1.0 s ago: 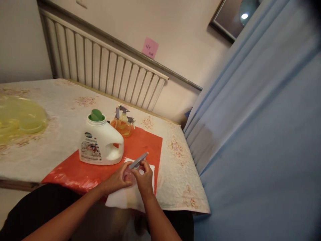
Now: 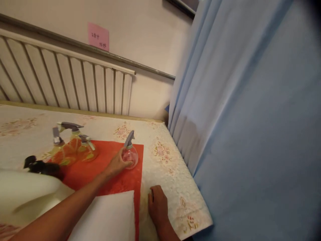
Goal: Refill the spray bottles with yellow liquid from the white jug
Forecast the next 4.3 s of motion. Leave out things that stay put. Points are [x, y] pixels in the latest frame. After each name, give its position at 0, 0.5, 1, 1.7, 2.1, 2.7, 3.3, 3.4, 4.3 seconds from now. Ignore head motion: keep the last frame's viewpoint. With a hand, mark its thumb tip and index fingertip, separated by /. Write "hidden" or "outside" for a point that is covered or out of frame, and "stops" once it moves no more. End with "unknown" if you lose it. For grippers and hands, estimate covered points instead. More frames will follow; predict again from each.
pink spray bottle: [129, 155] [138, 145] [139, 148] stops
left hand: [132, 161]/[128, 149] [140, 150]/[137, 142] unknown

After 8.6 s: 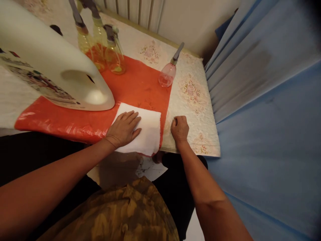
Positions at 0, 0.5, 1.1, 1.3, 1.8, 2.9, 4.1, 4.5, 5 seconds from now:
yellow spray bottle: [115, 59] [115, 59] [115, 59] [115, 59] [115, 59] [115, 59] [115, 59] [115, 59] [120, 67]
right hand: [175, 121]/[174, 119] [175, 121]/[174, 119] [175, 121]/[174, 119] [175, 121]/[173, 119] [175, 121]/[173, 119] [174, 121]/[172, 119] [171, 119]/[168, 119] [161, 105]/[159, 107] [109, 69]/[117, 58]

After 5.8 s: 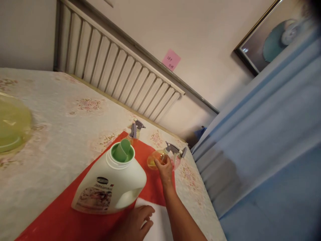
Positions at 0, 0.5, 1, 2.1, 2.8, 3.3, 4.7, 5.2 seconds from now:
yellow spray bottle: [157, 159] [168, 200] [158, 213] [159, 228] [162, 221] [160, 220] [164, 232] [163, 235]
grey trigger spray head: [172, 149] [194, 190] [183, 192] [180, 194] [195, 197] [195, 197] [225, 189] [161, 180]
left hand: [148, 223]/[155, 215] [156, 226]/[151, 193] [153, 232]/[155, 195] outside/[163, 207] [154, 239]/[162, 206] [146, 203]/[167, 215] [156, 239]/[170, 213] outside/[163, 221]
right hand: [156, 159]/[160, 157] [169, 206]/[174, 191] [165, 212]/[171, 194] [170, 201]/[166, 198] [184, 198]/[178, 193] [182, 200]/[176, 194] [211, 185]/[210, 187] [160, 180]/[159, 186]

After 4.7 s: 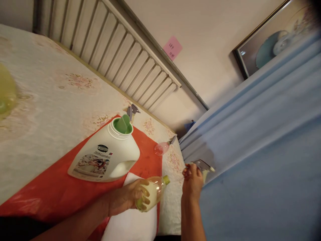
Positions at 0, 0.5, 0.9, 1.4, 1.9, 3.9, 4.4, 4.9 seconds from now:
yellow spray bottle: [151, 193] [150, 195] [147, 184] [147, 189] [144, 193] [126, 173] [118, 167] [109, 166]
grey trigger spray head: [202, 166] [150, 160] [146, 159] [146, 159] [146, 159] [146, 159] hidden hidden
white jug with green spout: [106, 155] [106, 155] [106, 155] [106, 155] [106, 155] [165, 151] [159, 167] [156, 178]
left hand: [145, 195]/[157, 181] [141, 204]/[150, 186] [142, 193]/[148, 177] [145, 204]/[147, 179] [142, 207]/[148, 182] [124, 184]/[127, 168] [125, 172]/[120, 160] [108, 177]/[112, 160]
right hand: [192, 163]/[190, 165] [149, 160]/[148, 165] [157, 167]/[156, 167] [153, 192]/[153, 180] [151, 197]/[150, 182] [183, 150]/[184, 147] [174, 160]/[174, 158] [164, 165]/[158, 157]

